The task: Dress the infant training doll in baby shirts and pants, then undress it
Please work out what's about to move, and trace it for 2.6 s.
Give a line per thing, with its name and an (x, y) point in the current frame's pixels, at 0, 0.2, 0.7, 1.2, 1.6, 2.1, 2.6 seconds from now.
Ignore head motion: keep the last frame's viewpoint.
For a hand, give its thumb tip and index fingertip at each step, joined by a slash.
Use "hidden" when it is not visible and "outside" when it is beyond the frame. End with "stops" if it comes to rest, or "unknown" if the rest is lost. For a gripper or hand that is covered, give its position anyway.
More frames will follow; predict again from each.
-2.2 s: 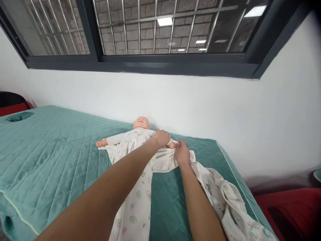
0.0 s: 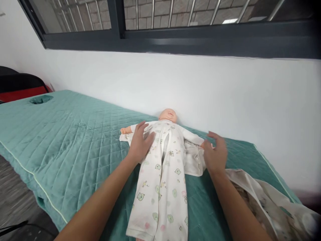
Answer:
white printed baby pants: (162, 181) (162, 181) (162, 181) (161, 178) (161, 181) (160, 188) (160, 195)
left hand: (153, 133)/(150, 125) (162, 125)/(161, 120) (165, 131)/(164, 124) (162, 131)/(164, 131) (164, 135)/(166, 135) (162, 136)/(155, 144) (149, 154)/(146, 155)
right hand: (206, 141)/(205, 135) (186, 140)/(184, 134) (174, 143)/(178, 131) (170, 146)/(179, 130) (168, 148)/(174, 137) (171, 151)/(172, 151) (173, 152)/(173, 151)

